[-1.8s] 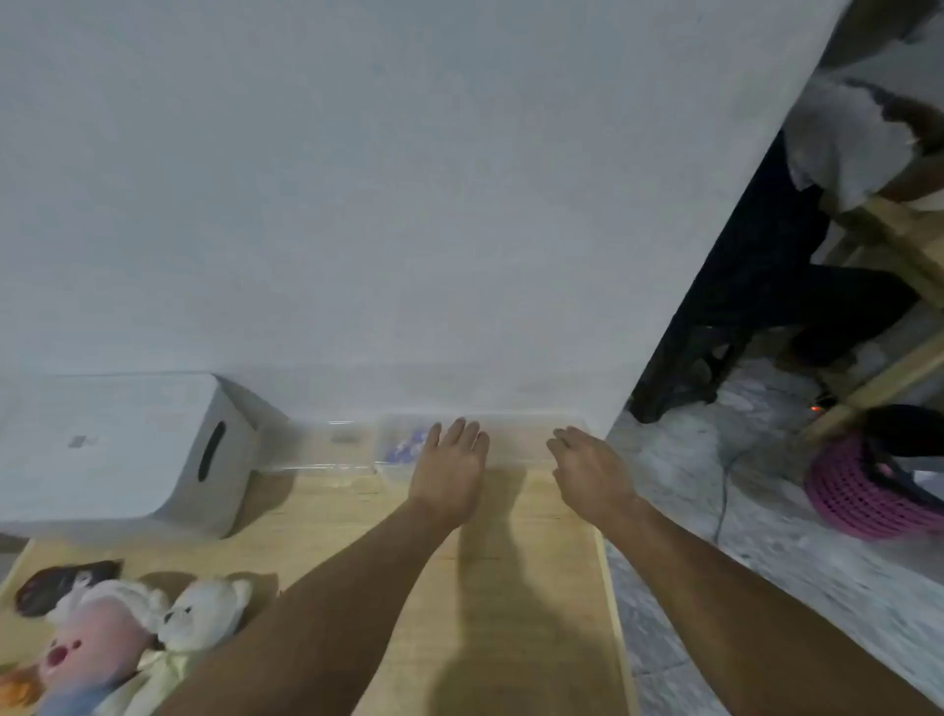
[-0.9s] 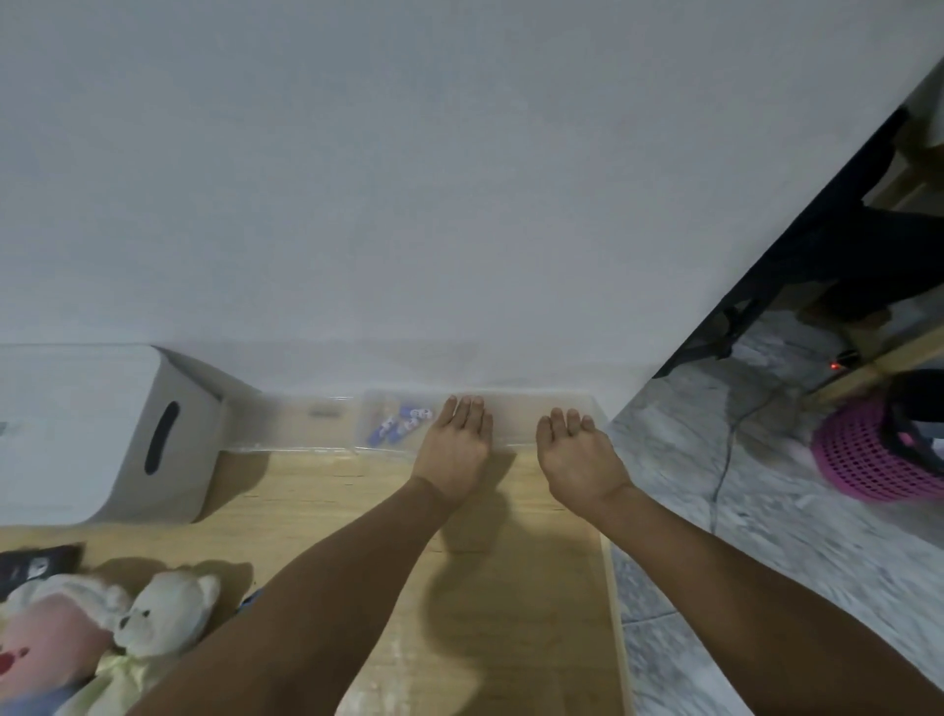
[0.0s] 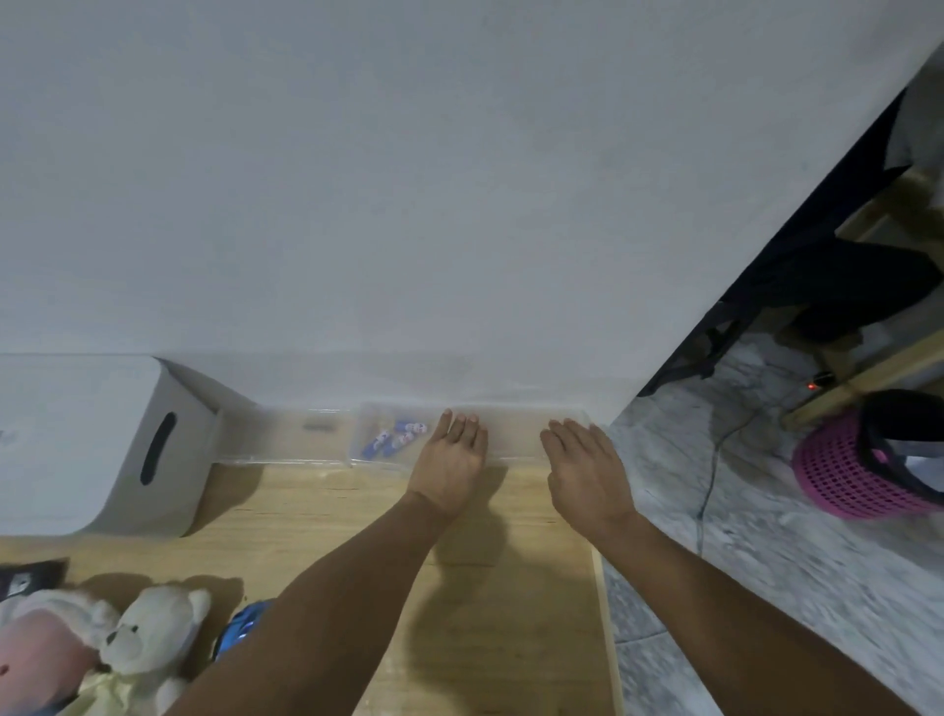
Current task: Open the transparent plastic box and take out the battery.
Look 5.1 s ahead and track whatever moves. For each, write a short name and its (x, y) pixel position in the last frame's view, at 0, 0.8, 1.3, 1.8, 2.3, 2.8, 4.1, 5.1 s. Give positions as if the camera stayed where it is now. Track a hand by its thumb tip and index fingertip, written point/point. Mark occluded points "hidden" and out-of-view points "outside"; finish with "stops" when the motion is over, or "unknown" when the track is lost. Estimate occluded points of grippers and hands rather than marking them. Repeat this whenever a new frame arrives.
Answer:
small transparent lidded box: (398, 435) (398, 435) (398, 435) (388, 442) (381, 432) (383, 434) (381, 440) (380, 442)
left hand: (459, 461)/(457, 455) (471, 458)/(481, 412) (372, 464)/(380, 402) (366, 502)/(374, 439) (363, 494)/(378, 441) (365, 473)/(375, 426) (379, 459)/(348, 394) (247, 487)/(254, 412)
right hand: (575, 475)/(559, 446) (558, 474)/(570, 436) (456, 486)/(450, 443) (428, 490)/(419, 440) (397, 461)/(407, 446) (401, 475)/(406, 448) (435, 481)/(434, 453) (403, 475)/(377, 432)

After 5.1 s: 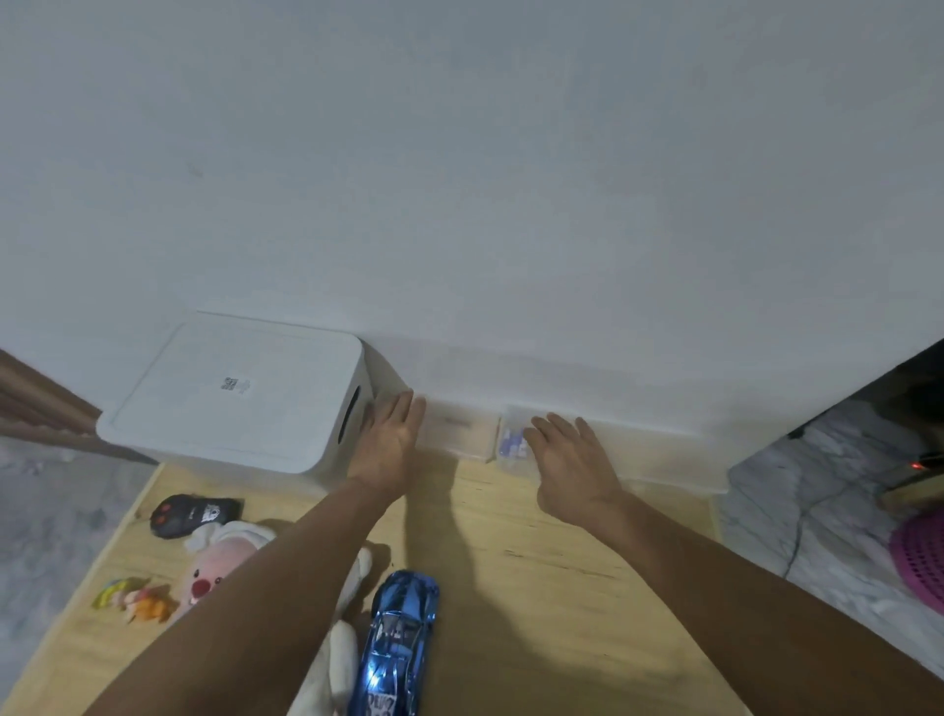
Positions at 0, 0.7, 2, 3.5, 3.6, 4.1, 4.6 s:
flat clear plastic case: (445, 430) (429, 423) (424, 420) (436, 423) (435, 420) (428, 414) (425, 420)
left hand: (404, 464)/(419, 397) (395, 423)/(409, 393) (418, 473)/(420, 452) (404, 469)/(416, 398) (403, 466)/(415, 398) (386, 458)/(410, 392) (383, 462)/(406, 403)
right hand: (554, 476)/(529, 432) (492, 478)/(479, 435) (488, 454)/(468, 420) (486, 473)/(462, 460) (478, 469)/(451, 442) (462, 438)/(455, 429) (447, 437)/(451, 429)

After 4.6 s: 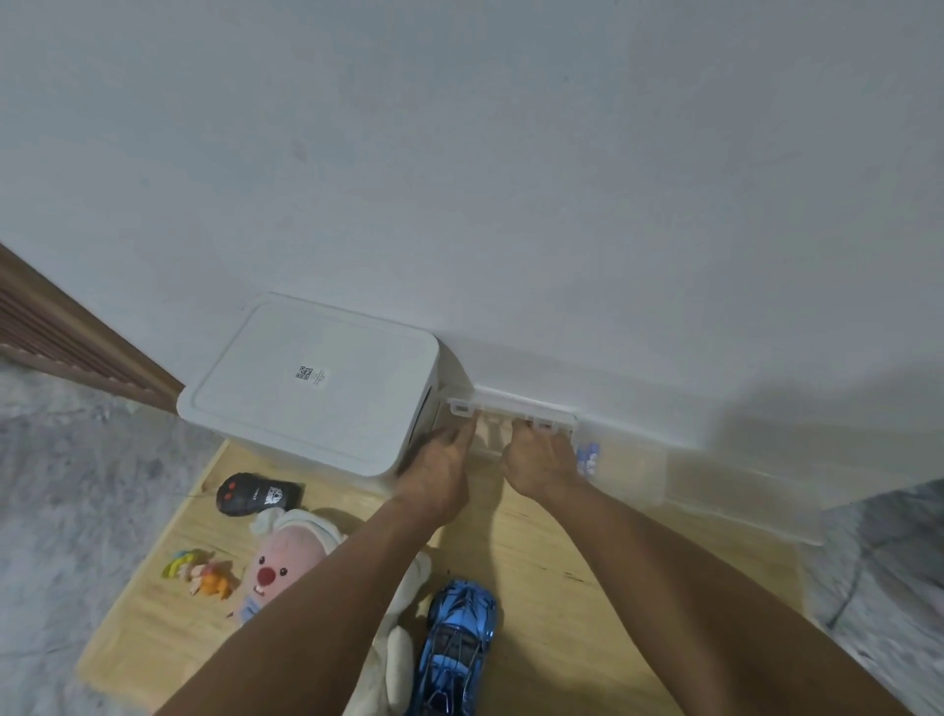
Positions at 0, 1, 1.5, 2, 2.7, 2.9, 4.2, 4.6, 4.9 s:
small transparent lidded box: (622, 466) (622, 466) (622, 466) (622, 466) (622, 466) (622, 466) (629, 446) stops
small black screwdriver: hidden hidden hidden (531, 499) (578, 570) stops
left hand: (449, 467)/(475, 407) (460, 446)/(461, 459) (459, 440)/(459, 449) (449, 453)/(464, 442) (518, 509)/(531, 496) (534, 516)/(549, 496) (581, 462)/(593, 401) stops
right hand: (514, 447)/(517, 437) (502, 444)/(514, 469) (529, 469)/(520, 472) (537, 503)/(529, 495) (607, 534)/(601, 496) (624, 525)/(614, 481) (589, 467)/(591, 459) (580, 470)/(593, 468) (576, 471)/(580, 474)

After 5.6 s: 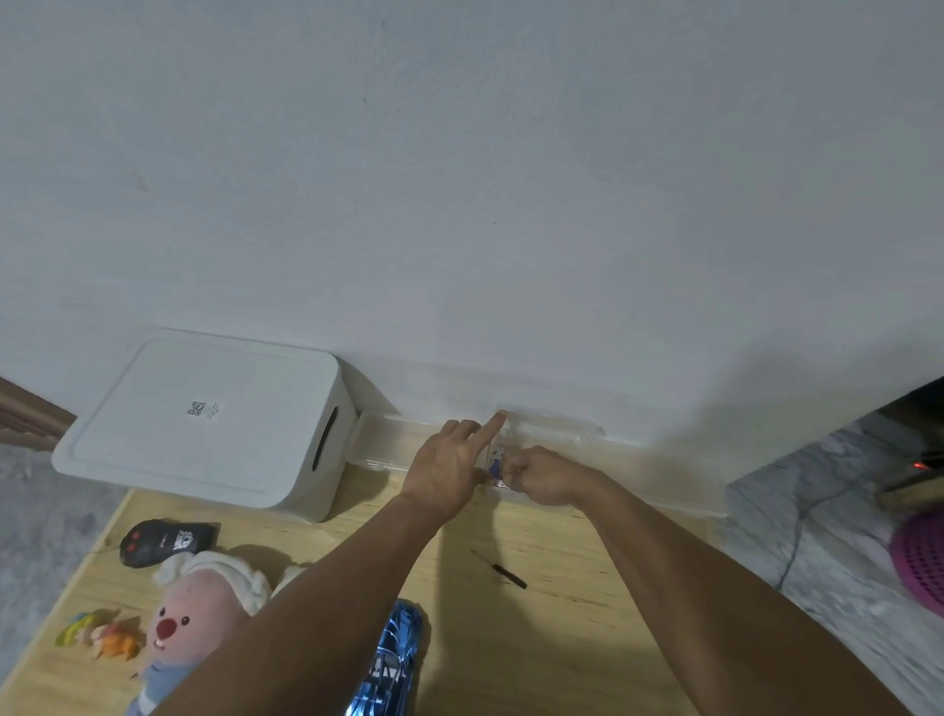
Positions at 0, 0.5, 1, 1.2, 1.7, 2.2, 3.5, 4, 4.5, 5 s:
small transparent lidded box: (543, 447) (545, 453) (534, 466) (533, 467) (534, 467) (534, 459) (540, 458) (537, 468) stops
pair of blue and white batteries: (500, 471) (521, 482) (537, 533) (548, 544) (564, 549) (561, 559) stops
single blue and white battery: hidden (495, 470) (495, 470) (495, 470) (495, 470) (494, 467) (526, 486) (529, 559) (537, 565) (537, 565)
left hand: (493, 468)/(499, 402) (498, 467)/(500, 404) (489, 476)/(500, 424) (482, 481)/(500, 429) (477, 476)/(500, 420) (483, 476)/(499, 422) (485, 474)/(498, 422) (462, 497)/(480, 499) (470, 514)/(507, 470) (473, 528)/(505, 477)
right hand: (514, 477)/(509, 490) (531, 483)/(512, 470) (547, 550)/(535, 531) (551, 595)/(553, 569) (548, 540)/(552, 526) (498, 473)/(493, 462) (545, 486)/(522, 467) (554, 607)/(537, 590) (596, 537)/(588, 518) (577, 527)/(578, 505)

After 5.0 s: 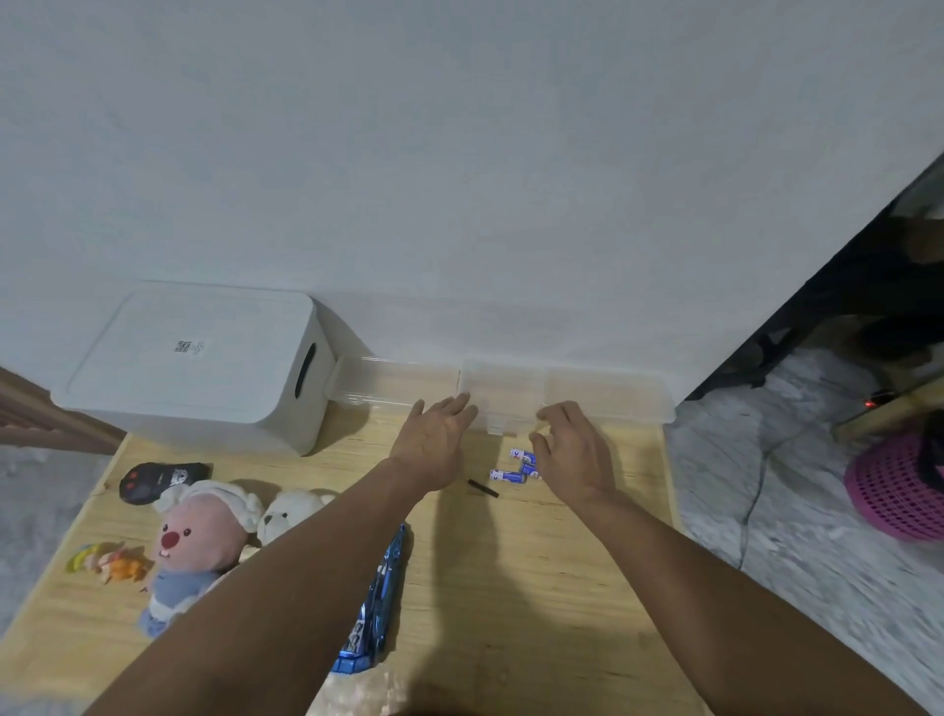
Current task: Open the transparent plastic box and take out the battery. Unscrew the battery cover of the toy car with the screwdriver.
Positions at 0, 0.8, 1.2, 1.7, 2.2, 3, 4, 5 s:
small black screwdriver: (481, 487) (481, 487) (467, 492) (449, 498) (483, 462) (446, 347) (483, 282) (483, 279)
shiny blue toy car: (378, 605) (378, 605) (378, 605) (383, 578) (405, 501) (403, 429) (450, 371) (459, 372)
left hand: (446, 442)/(473, 399) (396, 459)/(403, 429) (390, 556)/(349, 524) (392, 568)/(343, 529) (415, 491)/(404, 486) (373, 397)/(362, 331) (438, 332)/(431, 275) (445, 331)/(438, 275)
right hand: (539, 434)/(539, 418) (487, 420)/(477, 411) (486, 480)/(474, 477) (463, 516)/(453, 509) (484, 465)/(486, 446) (440, 342)/(453, 329) (489, 271)/(504, 262) (480, 269)/(479, 244)

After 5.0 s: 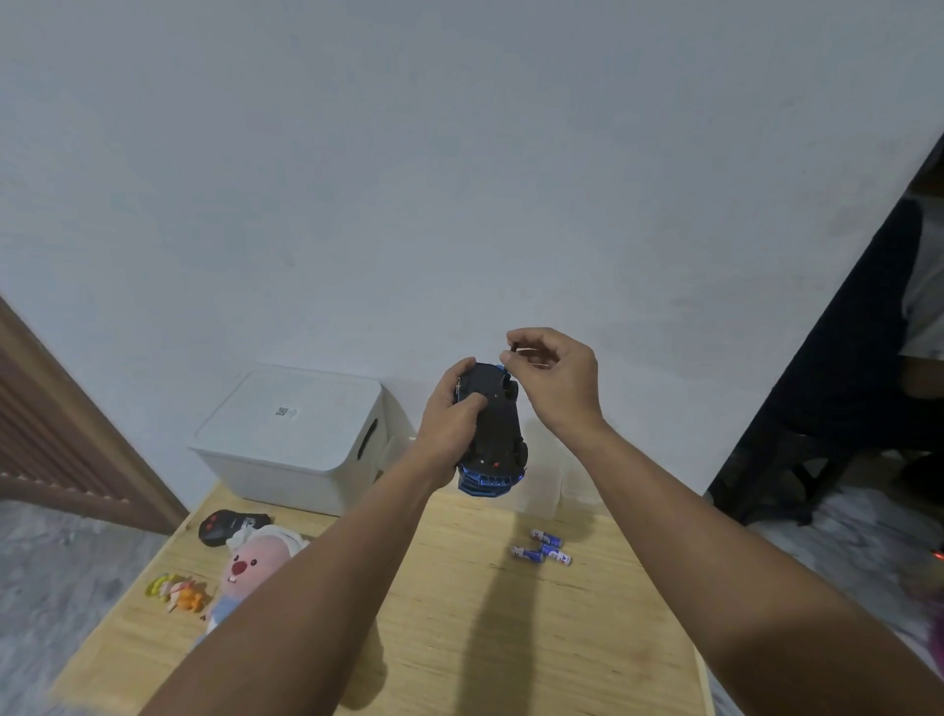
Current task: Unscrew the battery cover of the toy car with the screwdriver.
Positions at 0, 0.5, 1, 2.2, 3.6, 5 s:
small black screwdriver: (510, 365) (510, 365) (511, 364) (512, 408) hidden (524, 619)
shiny blue toy car: (490, 430) (491, 429) (492, 429) (487, 449) (419, 572) (444, 545)
left hand: (482, 397)/(480, 360) (483, 397)/(481, 359) (484, 397)/(481, 359) (480, 418)/(478, 378) (396, 541)/(403, 499) (437, 509)/(451, 493)
right hand: (508, 354)/(508, 338) (509, 346)/(513, 337) (514, 348)/(514, 334) (495, 412)/(493, 415) (535, 622)/(518, 610) (459, 522)/(454, 508)

